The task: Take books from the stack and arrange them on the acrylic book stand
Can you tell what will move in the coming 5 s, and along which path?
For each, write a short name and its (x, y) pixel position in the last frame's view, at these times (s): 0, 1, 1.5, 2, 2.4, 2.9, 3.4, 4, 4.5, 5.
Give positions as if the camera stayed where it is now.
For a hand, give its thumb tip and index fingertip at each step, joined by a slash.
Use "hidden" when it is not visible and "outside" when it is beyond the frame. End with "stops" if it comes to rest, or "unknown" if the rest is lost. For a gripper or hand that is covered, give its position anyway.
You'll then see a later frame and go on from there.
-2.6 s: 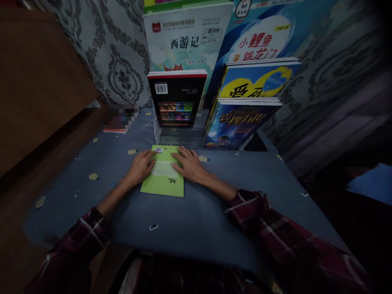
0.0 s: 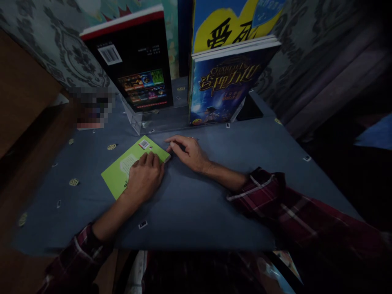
small book with green back and illustrated boy on front: (135, 167) (140, 172) (137, 172) (136, 172) (138, 173) (137, 174) (137, 177) (139, 181) (138, 180) (131, 180)
left hand: (161, 162)/(157, 159) (122, 180)/(121, 177) (145, 204)/(152, 194) (146, 207)/(148, 196) (121, 180)/(122, 170) (118, 179)/(119, 173) (118, 184)/(119, 185) (122, 189)/(126, 179) (112, 189)/(127, 176) (120, 181)/(118, 176)
right hand: (170, 144)/(161, 143) (163, 154)/(158, 154) (158, 169)/(154, 170) (152, 194)/(148, 193) (150, 206)/(148, 195) (146, 217)/(145, 195) (145, 225)/(142, 194) (145, 225)/(142, 196) (154, 202)/(142, 187) (151, 203)/(139, 192)

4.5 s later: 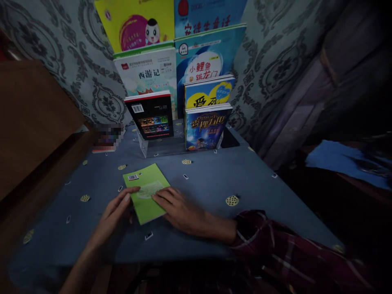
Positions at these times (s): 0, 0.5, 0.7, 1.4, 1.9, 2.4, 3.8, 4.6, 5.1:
small book with green back and illustrated boy on front: (148, 191) (145, 189) (151, 183) (164, 192) (174, 196) (175, 197) (163, 192) (153, 192) (153, 197)
left hand: (132, 193)/(139, 188) (135, 190)/(131, 188) (137, 174)/(126, 182) (149, 186)/(148, 196) (159, 176)/(160, 174) (158, 177)/(161, 174) (193, 225)/(182, 224) (162, 183)/(156, 175) (158, 179)/(147, 175)
right hand: (160, 212)/(150, 198) (161, 204)/(151, 197) (168, 182)/(162, 189) (179, 162)/(180, 157) (179, 165)/(177, 157) (173, 179)/(166, 170) (184, 165)/(179, 162) (174, 181)/(171, 174) (169, 191)/(166, 180)

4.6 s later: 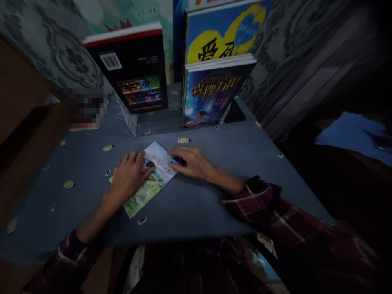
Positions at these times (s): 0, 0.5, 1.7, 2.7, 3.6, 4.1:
small book with green back and illustrated boy on front: (145, 177) (145, 181) (148, 170) (146, 154) (156, 146) (151, 146)
left hand: (154, 167)/(148, 158) (150, 162)/(137, 157) (134, 149)/(133, 154) (125, 150)/(129, 156) (132, 162)/(135, 152) unknown
right hand: (168, 165)/(165, 156) (163, 175)/(160, 162) (167, 174)/(171, 152) (170, 159)/(167, 162) (171, 157)/(171, 159) (172, 155)/(168, 154)

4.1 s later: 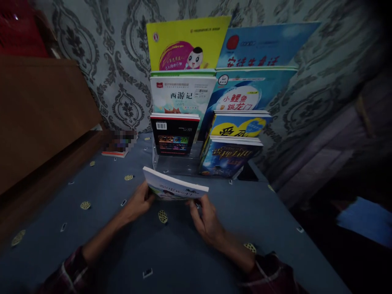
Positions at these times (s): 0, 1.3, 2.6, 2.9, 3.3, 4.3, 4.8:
small book with green back and illustrated boy on front: (173, 188) (177, 134) (174, 139) (174, 139) stops
right hand: (190, 201)/(187, 199) (194, 140)/(189, 136) (190, 145)/(188, 146) (191, 147)/(190, 139) (190, 147)/(188, 143) stops

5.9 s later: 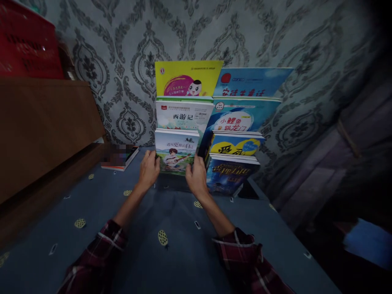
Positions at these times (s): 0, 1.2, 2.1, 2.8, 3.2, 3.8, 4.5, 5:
small book with green back and illustrated boy on front: (175, 152) (176, 155) (175, 187) (163, 225) (166, 226) (169, 225) (169, 228) (167, 247)
left hand: (157, 158)/(160, 159) (157, 160)/(159, 154) (140, 172)/(141, 164) (155, 207)/(158, 198) (155, 213)/(160, 204) (155, 217)/(160, 206) (156, 233)/(160, 217) outside/(160, 240)
right hand: (189, 164)/(190, 150) (191, 163)/(187, 155) (190, 171)/(189, 157) (180, 183)/(175, 172) (182, 183)/(179, 171) (181, 177)/(181, 159) (177, 212)/(172, 200) (176, 229)/(171, 214)

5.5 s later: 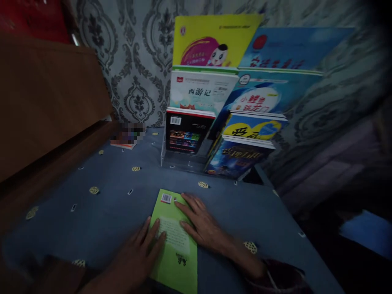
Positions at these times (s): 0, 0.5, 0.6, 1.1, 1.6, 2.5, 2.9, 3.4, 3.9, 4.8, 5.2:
small book with green back and illustrated boy on front: (174, 238) (176, 236) (174, 220) (183, 177) (183, 152) (188, 117) (186, 122) (191, 124) (189, 131) (184, 132) (184, 131)
left hand: (144, 287)/(165, 237) (146, 261)/(159, 233) (154, 228)/(156, 205) (169, 170)/(166, 173) (166, 153)/(165, 155) (171, 119)/(168, 123) (170, 124)/(165, 130) (168, 127)/(169, 129) (172, 124)/(169, 107) (168, 131)/(169, 119) (167, 131)/(171, 126)
right hand: (181, 223)/(174, 204) (197, 216)/(184, 205) (204, 215)/(190, 205) (196, 191)/(191, 193) (199, 168)/(197, 170) (206, 132)/(205, 132) (202, 135)/(201, 134) (212, 129)/(227, 102) (215, 129)/(217, 103) (197, 143)/(203, 127) (195, 144)/(199, 131)

